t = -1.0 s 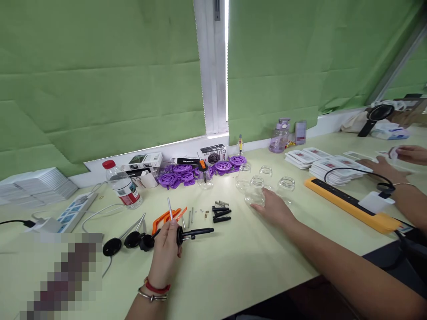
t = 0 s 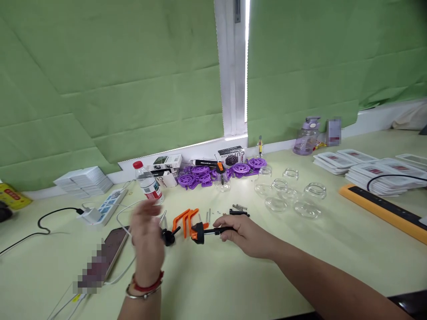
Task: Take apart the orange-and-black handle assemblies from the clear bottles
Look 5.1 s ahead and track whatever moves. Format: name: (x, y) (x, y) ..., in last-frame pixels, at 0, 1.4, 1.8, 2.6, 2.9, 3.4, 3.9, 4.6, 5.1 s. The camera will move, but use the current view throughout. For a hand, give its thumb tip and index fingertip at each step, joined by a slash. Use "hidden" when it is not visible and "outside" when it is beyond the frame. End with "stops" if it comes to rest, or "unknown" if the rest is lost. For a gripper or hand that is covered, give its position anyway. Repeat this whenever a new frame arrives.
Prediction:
black sprayer cap with metal spout: (199, 233) (222, 236) (222, 237) (218, 236) (217, 235) (216, 236) stops
orange trigger handle: (193, 234) (228, 257) (228, 257) (225, 254) (224, 252) (224, 252) (222, 251) stops
black pump tube: (223, 230) (235, 230) (234, 229) (231, 227) (230, 226) (229, 226) (228, 226) (228, 226) (223, 227)
left hand: (174, 215)/(172, 201) (228, 223)/(228, 231) (227, 224)/(227, 231) (222, 222)/(223, 228) (220, 220)/(221, 223) (218, 218)/(221, 224) (216, 217)/(218, 225) stops
right hand: (223, 234)/(214, 232) (230, 234)/(231, 230) (228, 233)/(230, 229) (224, 230)/(227, 227) (224, 230)/(226, 225) (223, 230)/(226, 226) (223, 230)/(224, 225) (222, 229)/(224, 226) (220, 223)/(228, 228)

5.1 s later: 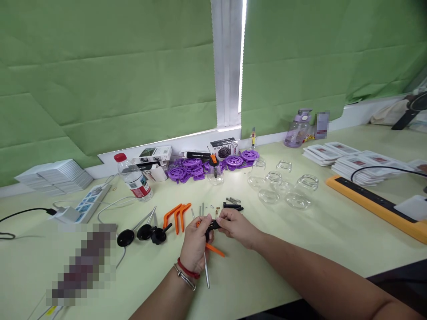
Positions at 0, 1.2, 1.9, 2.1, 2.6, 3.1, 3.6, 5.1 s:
black sprayer cap with metal spout: (207, 233) (200, 229) (201, 229) (201, 230) (201, 230) (201, 231) (200, 232) (196, 230)
orange trigger handle: (214, 250) (206, 245) (210, 247) (210, 248) (210, 247) (209, 246) (206, 247) hidden
black pump tube: (218, 223) (222, 217) (218, 219) (219, 220) (219, 219) (218, 219) (216, 220) (238, 226)
left hand: (214, 214)/(211, 222) (208, 213)/(207, 220) (212, 221)/(208, 218) (212, 223)/(209, 220) (211, 223)/(208, 220) (211, 223)/(208, 221) (209, 222)/(206, 221) (220, 228)/(220, 228)
right hand: (214, 219)/(222, 224) (221, 222)/(224, 227) (214, 221)/(214, 221) (214, 222)/(214, 221) (213, 221)/(214, 221) (213, 222)/(215, 219) (214, 219)/(218, 221) (239, 221)/(240, 225)

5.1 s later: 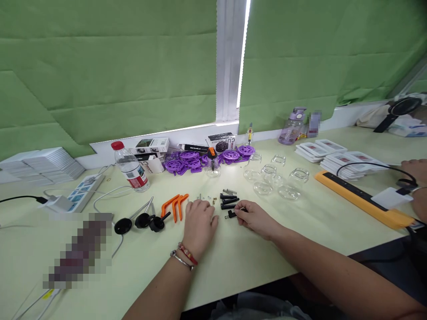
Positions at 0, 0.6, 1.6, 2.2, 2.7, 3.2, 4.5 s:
black sprayer cap with metal spout: (195, 218) (189, 216) (183, 217) stops
small metal spring: (226, 217) (225, 215) (216, 202) (223, 185) (224, 186) (229, 191) (226, 191)
left hand: (217, 216)/(218, 216) (217, 217)/(217, 225) (210, 210)/(214, 207) (213, 212)/(215, 210) stops
right hand: (235, 210)/(236, 213) (238, 212)/(240, 214) (219, 204)/(214, 201) (222, 186)/(221, 183) (223, 188)/(222, 184) (233, 182)/(228, 181) (230, 190)/(225, 191)

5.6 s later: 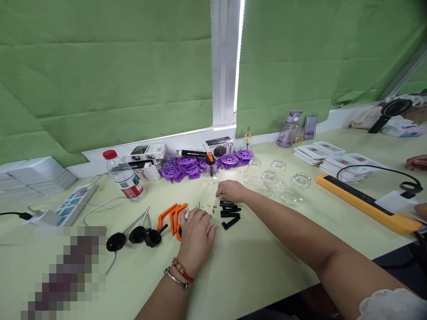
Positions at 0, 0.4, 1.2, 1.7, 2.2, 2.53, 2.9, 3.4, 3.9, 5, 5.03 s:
black sprayer cap with metal spout: (181, 230) (181, 230) (181, 230) (181, 230) (181, 230) (181, 230) (181, 230) (186, 229) (192, 243) (205, 260) (205, 259)
orange trigger handle: (178, 236) (178, 236) (178, 236) (178, 236) (178, 236) (178, 236) (178, 236) (190, 244) (199, 262) (207, 249) (206, 249)
small metal spring: (221, 198) hidden hidden (225, 200) (227, 200) (231, 197) (233, 200) stops
left hand: (213, 224)/(215, 222) (213, 224)/(215, 223) (212, 224)/(215, 224) (194, 216)/(201, 217) (194, 216)/(200, 220) (185, 211)/(189, 214) (182, 209)/(185, 213) (189, 247)/(183, 255) (193, 245)/(185, 246) (211, 266)/(205, 249) (211, 267)/(204, 249)
right hand: (221, 198)/(218, 199) (218, 200)/(216, 200) (215, 201)/(212, 204) (228, 199)/(227, 201) (230, 200)/(228, 203) (235, 194)/(230, 193) (233, 197)/(228, 195) (212, 218)/(208, 219) (205, 243)/(212, 254) (202, 241)/(207, 241) (201, 241)/(207, 241)

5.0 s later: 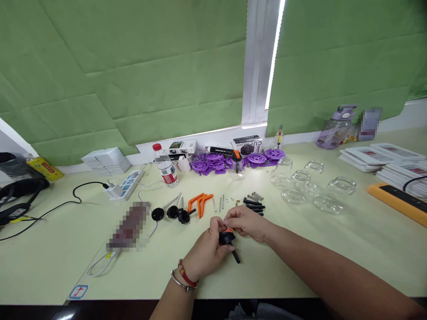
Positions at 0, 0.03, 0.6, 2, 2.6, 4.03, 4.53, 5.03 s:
black sprayer cap with metal spout: (226, 239) (226, 239) (208, 229) (227, 206) (167, 202) (158, 212) stops
orange trigger handle: (228, 231) (228, 231) (205, 246) hidden (216, 198) stops
clear plastic bottle: (237, 172) (237, 172) (237, 172) (237, 172) (237, 172) hidden (214, 260) (215, 255)
orange-and-black sprayer assembly: (237, 156) (237, 156) (237, 156) (237, 156) (237, 156) (220, 193) (211, 217) (211, 214)
small brass nozzle tip: hidden hidden hidden hidden hidden (224, 147) (239, 199) (237, 198)
left hand: (231, 245)/(226, 230) (231, 246)/(226, 230) (215, 235)/(213, 220) (219, 202)/(219, 197) (165, 202)/(170, 198) unknown
right hand: (225, 224)/(229, 225) (223, 223)/(229, 225) (224, 208)/(222, 212) (229, 214)/(231, 216) (224, 238)/(217, 234) (225, 198)/(222, 172) (238, 187)/(241, 202) (237, 193)/(238, 200)

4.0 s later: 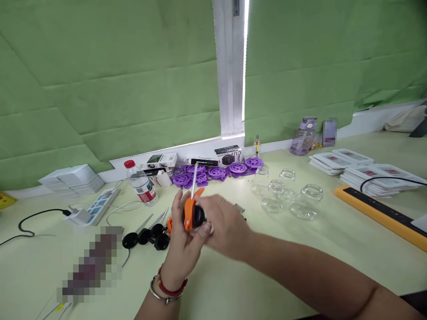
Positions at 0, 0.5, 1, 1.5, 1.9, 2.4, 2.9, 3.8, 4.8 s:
clear plastic bottle: hidden (196, 294) (196, 286) (192, 280) (192, 282) (186, 277) (186, 268) (218, 260) (224, 261)
orange-and-black sprayer assembly: (195, 214) (189, 242) (189, 237) (185, 233) (188, 235) (179, 231) (173, 230) (188, 251) (195, 253)
small brass nozzle tip: (197, 164) (219, 217) (216, 217) (215, 213) (215, 216) (218, 212) (214, 221) (217, 219) (217, 219)
right hand: (198, 222)/(194, 193) (215, 205)/(220, 220) (215, 211)/(217, 218) (215, 208)/(216, 219) (214, 211)/(216, 215) (218, 214)/(218, 212) (220, 224)/(220, 229) (220, 282)/(214, 247) (236, 274)/(220, 281)

